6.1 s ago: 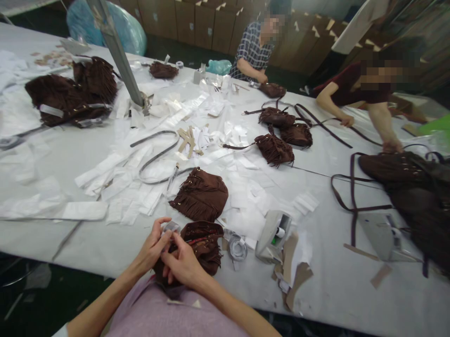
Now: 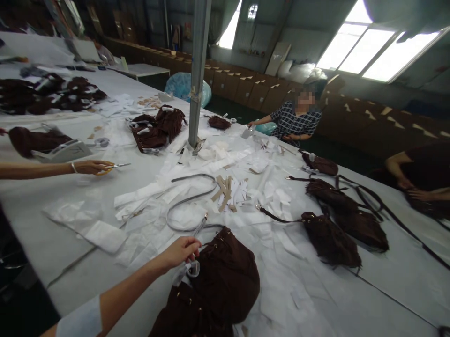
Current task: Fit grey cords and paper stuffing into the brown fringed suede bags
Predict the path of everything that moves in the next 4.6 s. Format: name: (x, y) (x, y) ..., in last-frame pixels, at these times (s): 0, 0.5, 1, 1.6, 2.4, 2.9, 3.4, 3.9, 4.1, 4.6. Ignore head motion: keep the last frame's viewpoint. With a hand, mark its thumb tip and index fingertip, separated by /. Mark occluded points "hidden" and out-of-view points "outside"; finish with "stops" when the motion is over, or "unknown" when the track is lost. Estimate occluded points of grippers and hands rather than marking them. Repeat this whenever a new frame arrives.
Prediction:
brown fringed suede bag: (184, 316) (184, 316) (175, 336) outside (191, 333) outside outside stops
white tissue paper strip: hidden hidden hidden (289, 295) (284, 287) (200, 287) (203, 318) outside outside outside
left hand: (202, 245)/(202, 249) (216, 213)/(218, 213) (258, 250)/(258, 250) (275, 290)/(283, 278) (275, 267)/(269, 267) (193, 271)/(191, 272) (186, 302)/(187, 293) outside outside/(193, 333) outside

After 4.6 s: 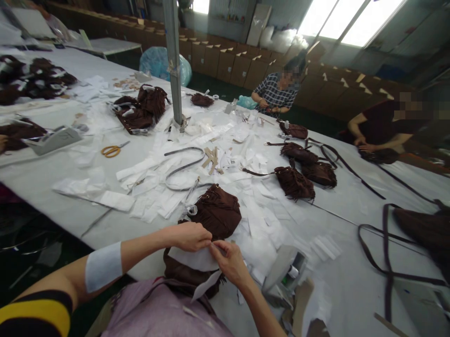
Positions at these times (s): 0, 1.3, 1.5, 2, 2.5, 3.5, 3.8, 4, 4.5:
brown fringed suede bag: (190, 270) (190, 270) (190, 270) (190, 270) (190, 270) (197, 257) (195, 259) (194, 258) (195, 254)
white tissue paper strip: (195, 257) (200, 262) (195, 258) (200, 258) (199, 260) (250, 258) (226, 265) (212, 259) (200, 254)
left hand: (209, 242)/(203, 244) (205, 228)/(197, 233) (217, 234)/(205, 242) (205, 251)/(210, 246) (214, 248)/(205, 251) (201, 241)/(195, 249) (205, 244)/(201, 248) (204, 241)/(204, 246) (194, 239)/(191, 242)
right hand: (212, 243)/(209, 250) (215, 249)/(212, 256) (205, 247)/(204, 250) (216, 250)/(214, 249) (212, 248)/(213, 255) (254, 259)/(258, 254) (231, 265)/(235, 263) (216, 260)/(217, 255) (204, 251)/(205, 250)

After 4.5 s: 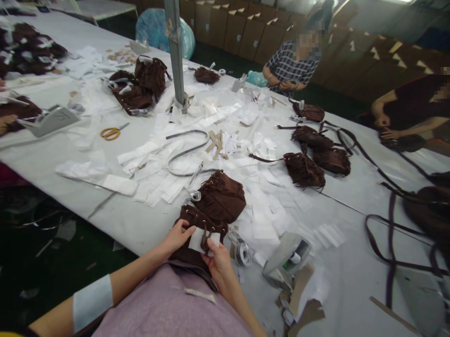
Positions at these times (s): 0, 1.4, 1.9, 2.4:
brown fringed suede bag: (199, 241) (193, 230) stops
white tissue paper strip: (204, 241) (203, 239) (198, 237) (192, 230)
left hand: (198, 226)/(195, 228) (206, 236)/(208, 240) (202, 239)/(198, 237) (193, 228)/(194, 234)
right hand: (208, 239)/(209, 237) (204, 243)/(199, 242) (200, 235)/(200, 241) (196, 225)/(201, 235)

